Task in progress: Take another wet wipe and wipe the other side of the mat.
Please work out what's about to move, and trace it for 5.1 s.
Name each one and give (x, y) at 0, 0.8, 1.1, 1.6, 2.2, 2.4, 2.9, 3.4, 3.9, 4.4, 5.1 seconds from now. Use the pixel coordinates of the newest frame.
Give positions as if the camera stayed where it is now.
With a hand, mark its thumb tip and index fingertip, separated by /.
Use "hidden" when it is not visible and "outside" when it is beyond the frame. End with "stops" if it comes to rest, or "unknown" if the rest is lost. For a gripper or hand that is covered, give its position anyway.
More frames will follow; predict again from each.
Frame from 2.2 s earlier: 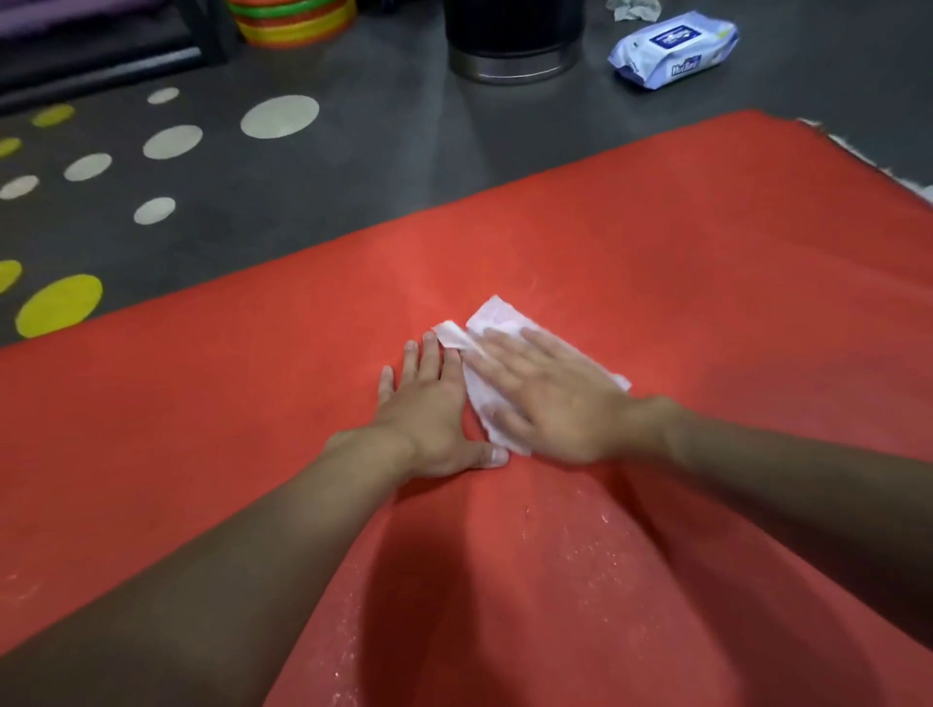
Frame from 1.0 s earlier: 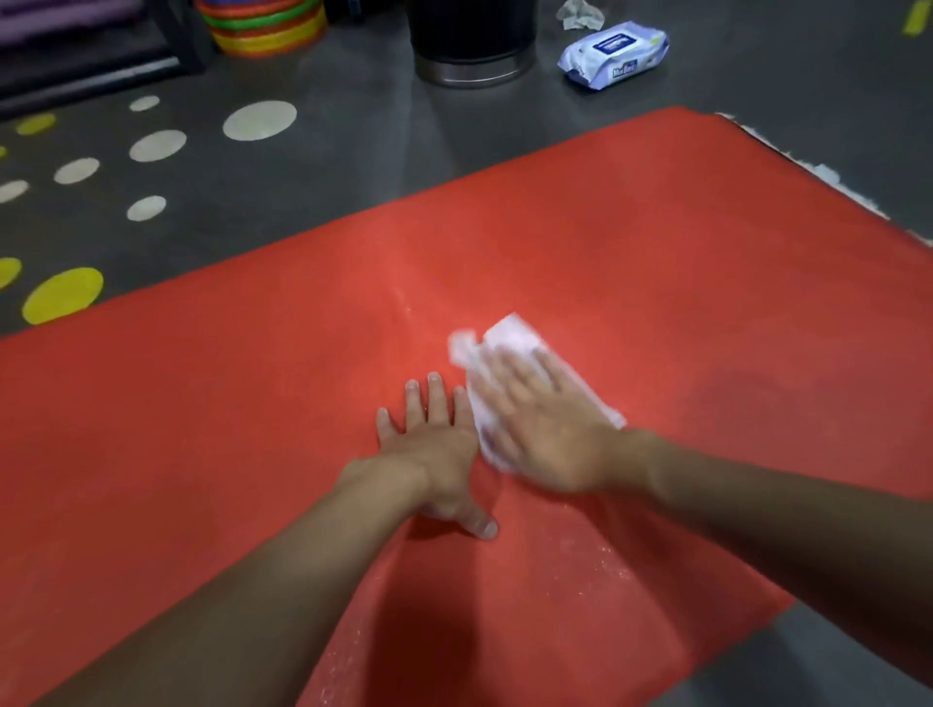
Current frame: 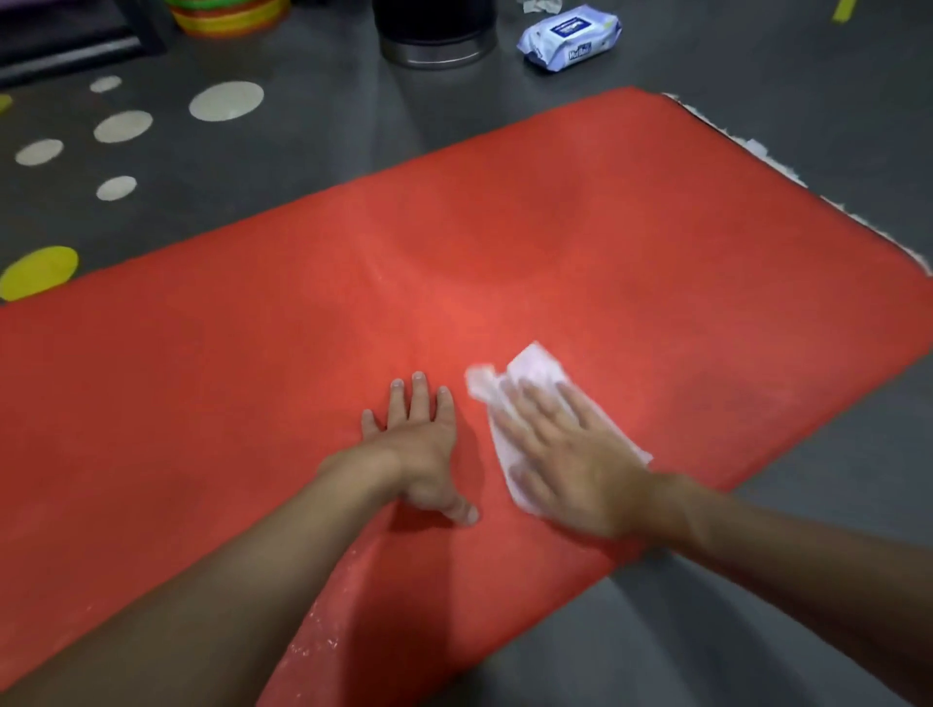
white wet wipe: (551, 426) (584, 486) (565, 509) (516, 537) (507, 484) (502, 445) (469, 452) (479, 381) (432, 403) (432, 340) (389, 342)
left hand: (469, 519)/(442, 383) (442, 547)/(447, 421) (415, 526)/(434, 420) (407, 517)/(385, 394) (388, 489)/(380, 383) (383, 488)/(351, 373) (368, 459)/(339, 357) (351, 436)/(320, 342) (338, 419)/(318, 338) (330, 390)/(303, 304) (309, 304)/(289, 272)
right hand: (517, 463)/(502, 406) (568, 515)/(547, 451) (544, 532)/(523, 465) (481, 579)/(461, 505) (462, 519)/(454, 449) (471, 463)/(460, 404) (431, 484)/(423, 423) (438, 399)/(434, 346) (405, 441)/(384, 390) (388, 364)/(389, 312) (356, 374)/(341, 327)

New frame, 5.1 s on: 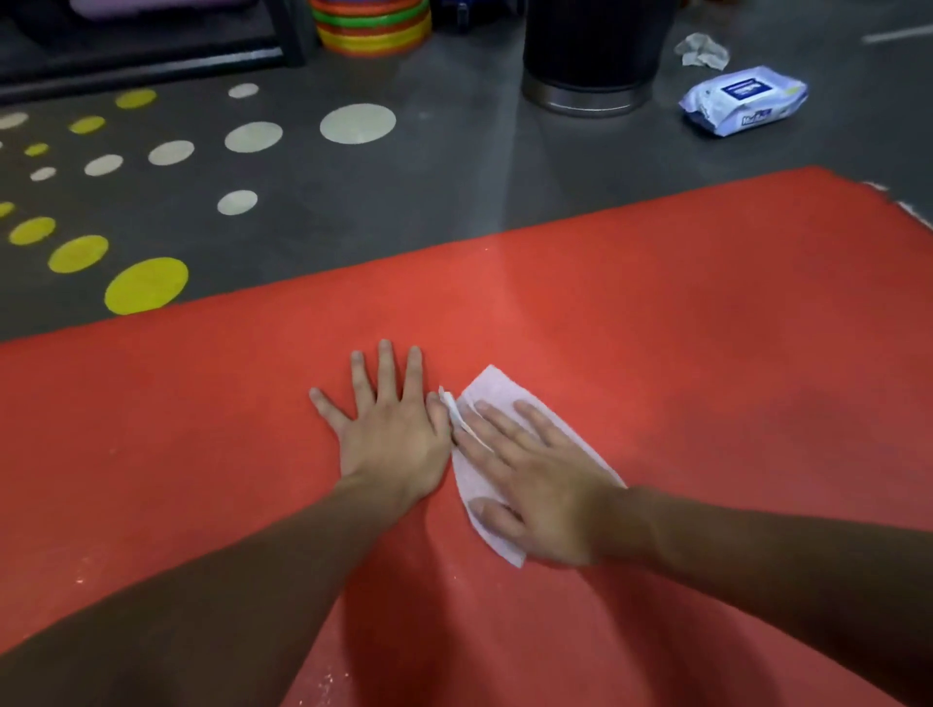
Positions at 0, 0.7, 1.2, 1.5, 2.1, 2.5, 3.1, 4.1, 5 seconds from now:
white wet wipe: (522, 461) (511, 392) (502, 338) (509, 304) (479, 269) (429, 310) (438, 353) (500, 405) (503, 533)
left hand: (431, 390)/(412, 343) (430, 392)/(413, 345) (432, 393)/(412, 347) (431, 391)/(411, 345) (430, 390)/(412, 346) (420, 384)/(406, 355) (406, 377)/(387, 346) (441, 460)/(404, 371) (448, 643)/(423, 476)
right hand: (479, 498)/(464, 424) (477, 423)/(466, 368) (456, 354)/(463, 302) (464, 315)/(473, 271) (435, 277)/(446, 238) (394, 335)/(384, 291) (411, 390)/(392, 339) (467, 429)/(456, 370) (456, 579)/(452, 495)

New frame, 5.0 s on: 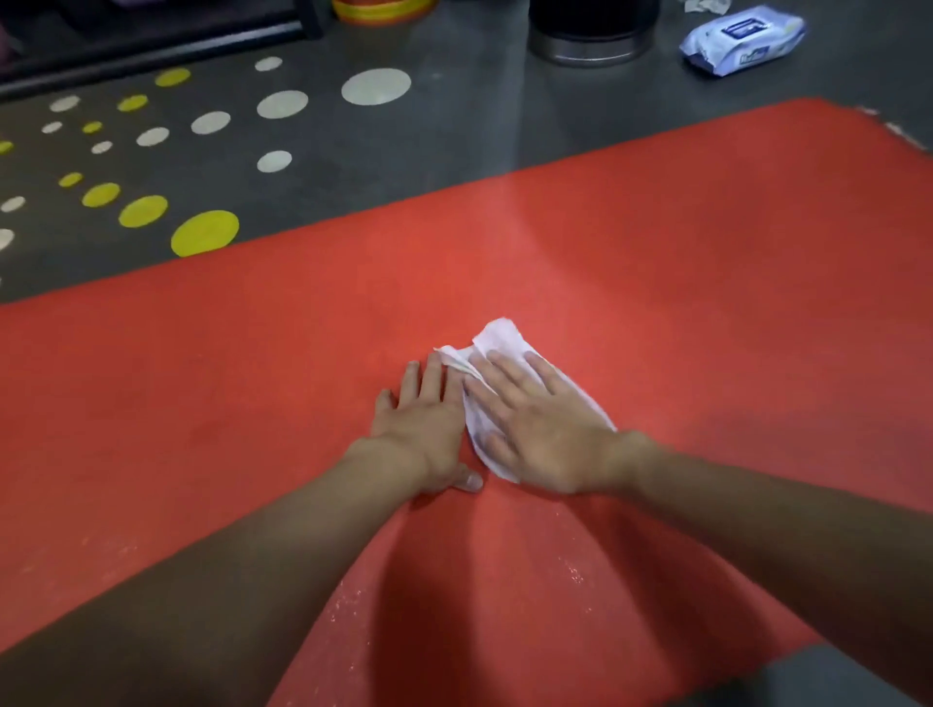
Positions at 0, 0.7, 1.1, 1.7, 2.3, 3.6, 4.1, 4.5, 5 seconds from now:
white wet wipe: (522, 399) (568, 456) (626, 485) (608, 566) (523, 576) (497, 441) (469, 439) (432, 419) (467, 339)
left hand: (480, 482)/(453, 360) (488, 585)/(462, 424) (494, 588)/(462, 454) (442, 612)/(457, 456) (408, 568)/(374, 430) (385, 493)/(365, 401) (366, 455)/(358, 359) (364, 451)/(334, 340) (353, 430)/(326, 317)
right hand: (485, 429)/(478, 377) (548, 482)/(529, 423) (590, 496)/(590, 429) (589, 605)/(572, 526) (512, 624)/(489, 547) (475, 478)/(466, 425) (423, 464)/(437, 407) (403, 455)/(394, 408) (422, 352)/(435, 309)

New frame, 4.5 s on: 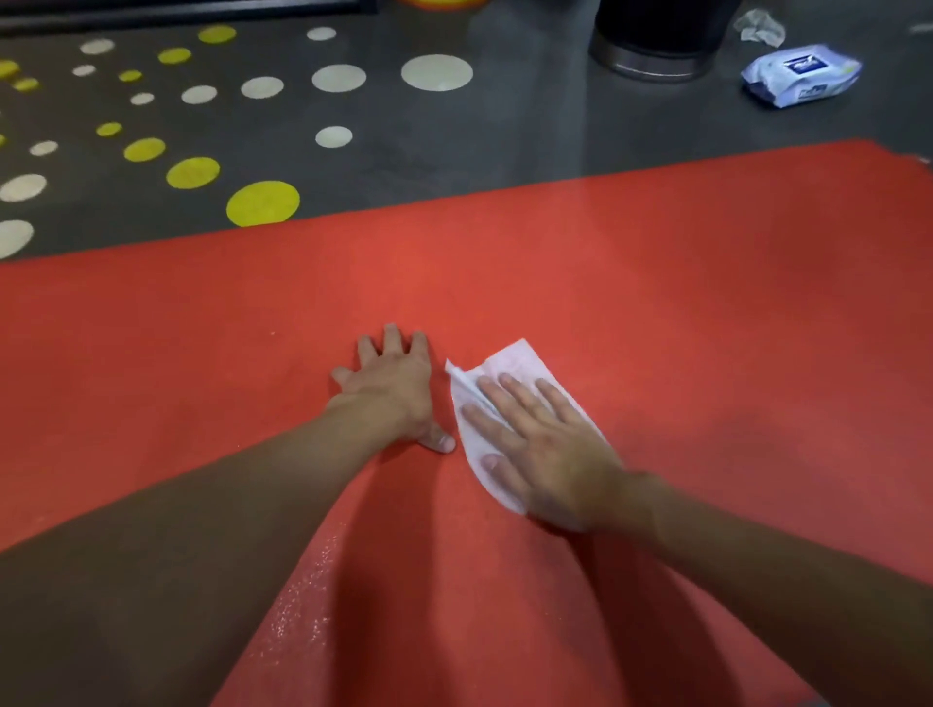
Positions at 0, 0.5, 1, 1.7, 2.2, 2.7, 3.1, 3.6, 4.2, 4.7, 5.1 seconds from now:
white wet wipe: (522, 423) (555, 344) (506, 332) (507, 267) (483, 245) (473, 217) (446, 234) (465, 261) (466, 304) (469, 351) (459, 411)
left hand: (451, 450)/(417, 332) (437, 427)/(409, 308) (422, 397)/(404, 279) (423, 402)/(404, 284) (424, 400)/(404, 283) (424, 400)/(402, 282) (424, 400)/(370, 287) (427, 396)/(366, 292) (413, 486)/(383, 349) (417, 483)/(380, 357) (426, 541)/(398, 397)
right hand: (494, 458)/(478, 408) (512, 354)/(518, 311) (487, 363)/(472, 323) (486, 287)/(476, 256) (448, 261)/(446, 226) (440, 215)/(443, 186) (408, 251)/(409, 210) (434, 279)/(422, 246) (443, 325)/(417, 292) (430, 379)/(425, 334) (446, 450)/(431, 402)

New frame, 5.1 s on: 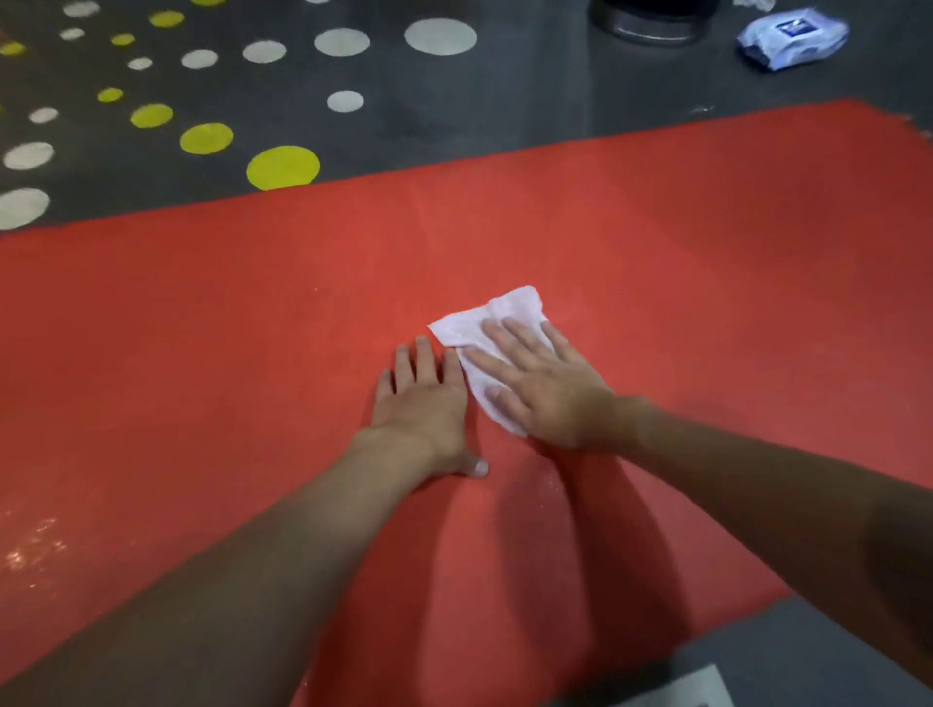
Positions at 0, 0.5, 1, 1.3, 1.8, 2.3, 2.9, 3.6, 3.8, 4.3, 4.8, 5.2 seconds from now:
white wet wipe: (504, 353) (573, 375) (547, 459) (566, 492) (579, 577) (534, 514) (480, 485) (479, 422) (450, 463) (470, 377) (412, 343) (440, 279)
left hand: (484, 469)/(446, 342) (496, 553)/(463, 392) (495, 548)/(462, 398) (496, 553)/(460, 409) (421, 549)/(389, 426) (404, 566)/(391, 426) (391, 533)/(378, 421) (388, 521)/(348, 395) (389, 521)/(353, 396) (366, 424)/(334, 326) (350, 402)/(317, 286) (331, 353)/(308, 272)
right hand: (497, 387)/(474, 348) (534, 400)/(526, 351) (550, 502)/(518, 451) (568, 539)/(538, 483) (536, 611)/(541, 529) (521, 564)/(506, 493) (478, 536)/(456, 476) (464, 460)/(452, 408) (417, 507)/(404, 449) (433, 402)/(436, 354) (400, 374)/(394, 338) (408, 294)/(418, 265)

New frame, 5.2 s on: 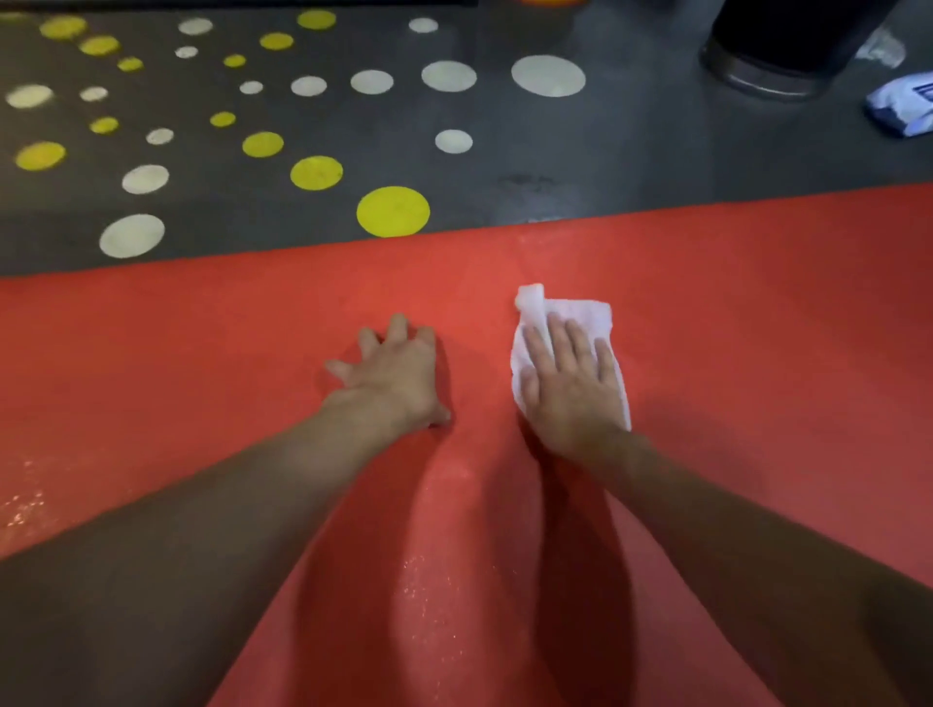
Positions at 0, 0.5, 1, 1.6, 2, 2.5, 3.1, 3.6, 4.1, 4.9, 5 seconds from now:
white wet wipe: (566, 357) (509, 335) (512, 286) (498, 267) (525, 232) (447, 280) (472, 268) (478, 268) (478, 284) (517, 325) (470, 361)
left hand: (452, 433)/(428, 337) (445, 424)/(423, 302) (444, 427)/(425, 301) (442, 426)/(426, 298) (441, 427)/(427, 297) (439, 427)/(425, 316) (443, 425)/(420, 295) (397, 451)/(382, 319) (402, 448)/(381, 321) (409, 499)/(387, 367) (409, 498)/(387, 369)
right hand: (533, 372)/(537, 336) (502, 364)/(489, 329) (470, 299)/(471, 260) (521, 238)/(556, 203) (556, 207)/(553, 197) (483, 268)/(448, 251) (436, 273)/(416, 243) (427, 265)/(425, 230) (443, 287)/(422, 257) (467, 328)/(467, 285) (429, 379)/(408, 337)

